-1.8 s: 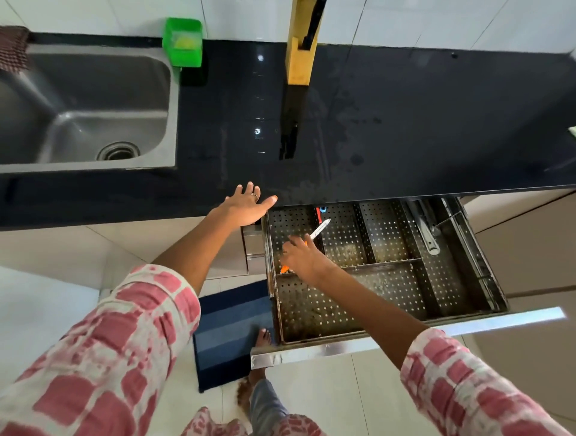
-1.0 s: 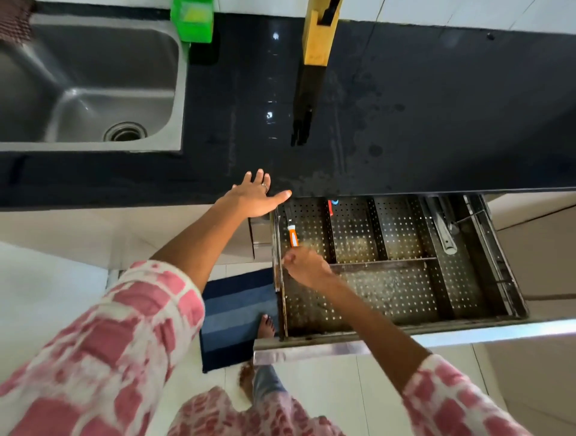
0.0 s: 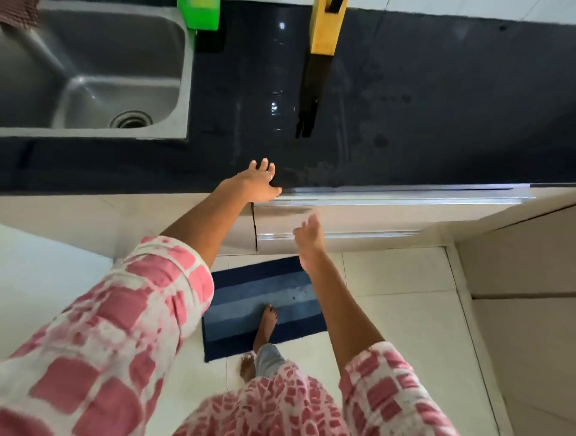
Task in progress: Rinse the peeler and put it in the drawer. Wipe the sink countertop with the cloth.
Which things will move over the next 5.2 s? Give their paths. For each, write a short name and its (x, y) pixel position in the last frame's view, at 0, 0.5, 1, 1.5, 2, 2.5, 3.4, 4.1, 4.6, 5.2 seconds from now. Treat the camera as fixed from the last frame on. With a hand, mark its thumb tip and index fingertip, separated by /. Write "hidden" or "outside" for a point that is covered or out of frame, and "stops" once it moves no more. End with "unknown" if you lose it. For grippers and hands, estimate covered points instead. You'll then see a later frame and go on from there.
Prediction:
steel cutlery drawer: (389, 207) (353, 207) (353, 207) hidden hidden hidden hidden hidden hidden hidden
red checkered cloth: (18, 13) (18, 13) (18, 13) (18, 13) (13, 3) outside outside (151, 139) (171, 169) (195, 105)
left hand: (276, 189)/(271, 164) (254, 181)/(273, 161) (208, 124)/(213, 133) outside outside outside outside (71, 114)/(76, 112) (106, 122)/(101, 112) (115, 114)/(119, 119)
right hand: (298, 235)/(314, 217) (292, 204)/(298, 194) (227, 107)/(222, 118) (33, 39)/(34, 45) outside outside outside (119, 130)/(123, 123) (148, 172)/(132, 160) (185, 97)/(179, 88)

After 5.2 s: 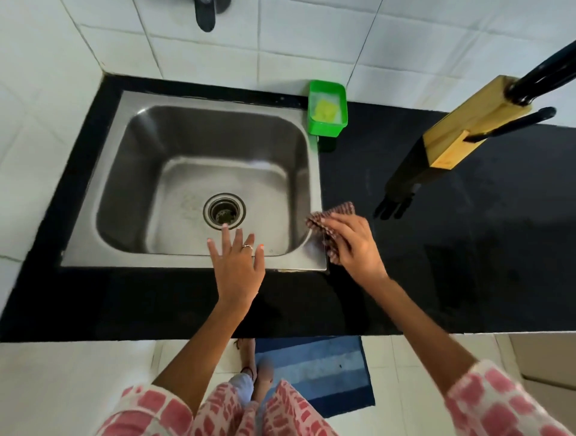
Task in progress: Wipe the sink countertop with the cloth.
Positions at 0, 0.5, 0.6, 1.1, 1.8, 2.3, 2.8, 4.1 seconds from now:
red checkered cloth: (331, 229) (316, 183) (317, 161) (374, 128) (343, 110) (337, 123) (343, 175) (226, 290)
green soap container: (327, 109) (327, 109) (327, 109) (326, 109) (311, 94) (316, 96) (325, 109) (327, 110)
left hand: (260, 245)/(250, 238) (279, 203)/(274, 195) (280, 176)/(277, 176) (309, 116)/(311, 123) (289, 98)/(293, 108) (295, 96)/(300, 107) (308, 112)/(309, 125) (149, 267)/(142, 261)
right hand: (337, 235)/(327, 220) (309, 185)/(303, 177) (323, 165)/(316, 158) (373, 127)/(368, 121) (313, 119)/(313, 108) (319, 136)/(310, 132) (325, 197)/(307, 188) (202, 277)/(219, 251)

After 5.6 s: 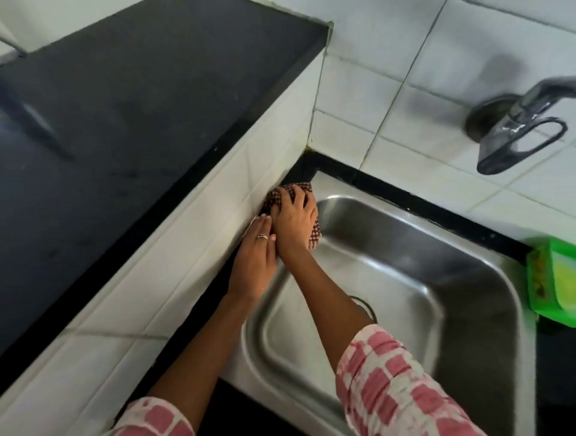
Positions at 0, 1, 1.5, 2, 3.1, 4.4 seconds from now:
red checkered cloth: (293, 213) (469, 242) (377, 196) (322, 181) (322, 174) (320, 173)
left hand: (272, 234)/(267, 221) (307, 185)/(303, 177) (306, 183)/(304, 172) (304, 176)/(302, 168) (312, 173)/(310, 154) (323, 178)/(316, 156)
right hand: (278, 202)/(282, 188) (476, 225)/(479, 230) (376, 180)/(374, 185) (320, 166)/(318, 177) (316, 149)/(314, 160) (329, 176)/(334, 166)

